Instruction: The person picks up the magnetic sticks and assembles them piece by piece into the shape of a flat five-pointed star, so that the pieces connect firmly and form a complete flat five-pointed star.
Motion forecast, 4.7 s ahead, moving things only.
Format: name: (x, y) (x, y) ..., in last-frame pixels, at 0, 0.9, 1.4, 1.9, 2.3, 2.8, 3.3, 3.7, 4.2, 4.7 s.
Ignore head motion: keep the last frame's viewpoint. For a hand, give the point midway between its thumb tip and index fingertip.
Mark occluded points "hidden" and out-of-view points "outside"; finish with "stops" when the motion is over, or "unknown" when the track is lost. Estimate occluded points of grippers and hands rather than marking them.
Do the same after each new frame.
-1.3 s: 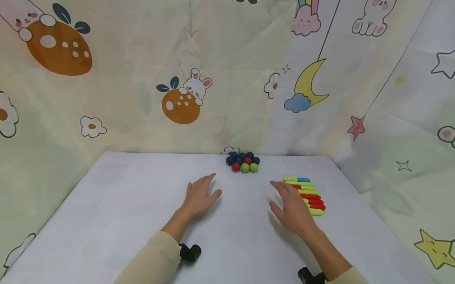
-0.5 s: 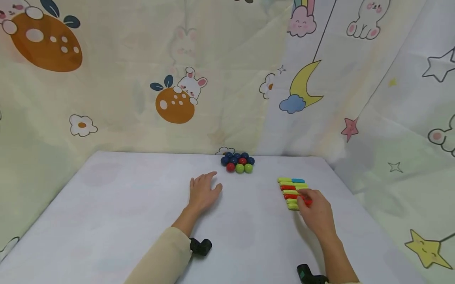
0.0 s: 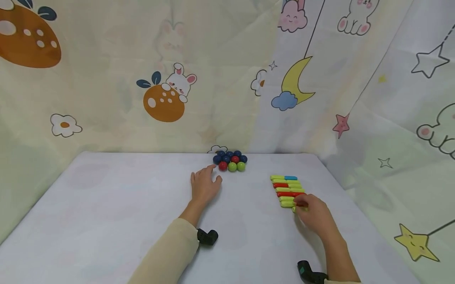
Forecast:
yellow magnetic stick: (296, 209) (291, 216) (277, 212) (265, 210) (254, 206) (245, 204) (240, 202) (237, 204) (228, 208) (226, 209)
red magnetic ball: (223, 166) (223, 166) (224, 168) (223, 170) (220, 173) (218, 179) (214, 188) (212, 199) (211, 209) (213, 209)
left hand: (219, 171) (224, 167) (225, 168) (225, 170) (222, 173) (220, 179) (215, 188) (214, 200) (214, 210) (215, 211)
right hand: (298, 208) (290, 220) (276, 215) (264, 212) (252, 208) (244, 206) (238, 203) (235, 204) (227, 209) (225, 210)

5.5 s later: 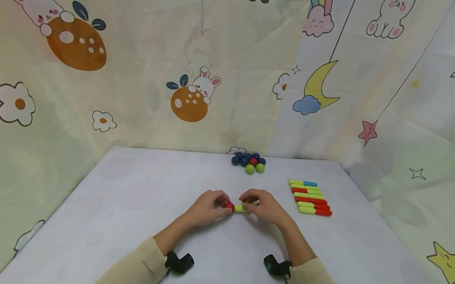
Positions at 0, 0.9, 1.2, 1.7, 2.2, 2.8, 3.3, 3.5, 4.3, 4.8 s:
red magnetic ball: (230, 207) (227, 203) (227, 203) stops
green magnetic ball: (250, 169) (250, 169) (250, 169) (250, 169) (250, 169) (251, 170) (251, 170) (251, 171) (252, 175) (259, 180)
left hand: (232, 209) (230, 204) (231, 203) (229, 200) stops
right hand: (243, 204) (264, 188) (276, 186) (267, 183) (252, 174) (253, 172) (254, 172) (253, 172) (255, 175) (262, 180)

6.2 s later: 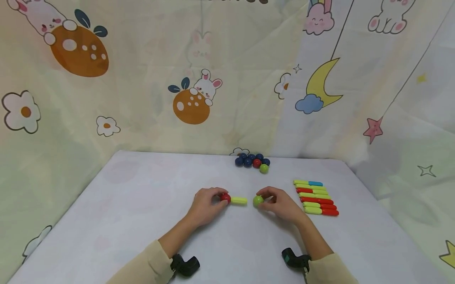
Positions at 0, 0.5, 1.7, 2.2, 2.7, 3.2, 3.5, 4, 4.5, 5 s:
right hand: (259, 202) (258, 202) (257, 201) (257, 202) (257, 202) (257, 202) (257, 202) (269, 196) (298, 195) (315, 210)

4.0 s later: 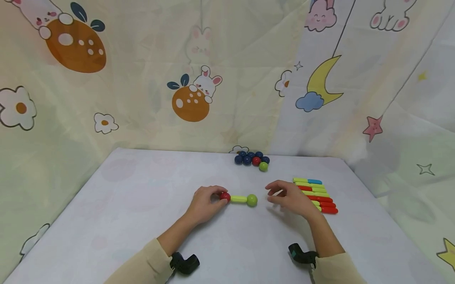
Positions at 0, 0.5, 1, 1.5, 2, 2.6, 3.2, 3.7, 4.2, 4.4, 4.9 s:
yellow magnetic stick: (318, 208) (318, 208) (318, 208) (310, 210) (308, 207) (307, 203) (305, 195) (276, 187) (249, 181) (240, 180) (230, 181)
right hand: (269, 195) (298, 193) (314, 208) (312, 212) (311, 209) (309, 203) (307, 196) (278, 185) (252, 179) (243, 179) (232, 180)

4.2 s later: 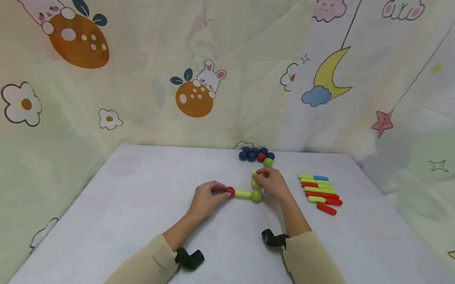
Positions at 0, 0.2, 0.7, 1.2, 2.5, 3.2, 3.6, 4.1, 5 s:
yellow magnetic stick: (254, 178) (244, 177) (233, 178) (230, 180) stops
right hand: (256, 176) (247, 176) (237, 177) (234, 180) (233, 185) (245, 184) (267, 186) (289, 190) (329, 210)

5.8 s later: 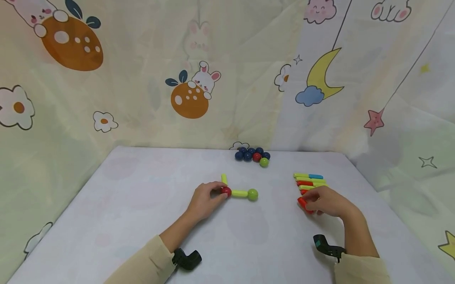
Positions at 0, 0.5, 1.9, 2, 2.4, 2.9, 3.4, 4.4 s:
yellow magnetic stick: (240, 193) (239, 193) (238, 194) (236, 195) (232, 197) stops
green magnetic ball: (252, 194) (252, 194) (250, 198) (250, 199) (244, 205) stops
red magnetic stick: (305, 205) (278, 192) (258, 188) (258, 189) (255, 198) (254, 203) stops
right hand: (306, 205) (280, 191) (261, 186) (261, 187) (260, 195) (258, 199) (258, 196) (267, 164)

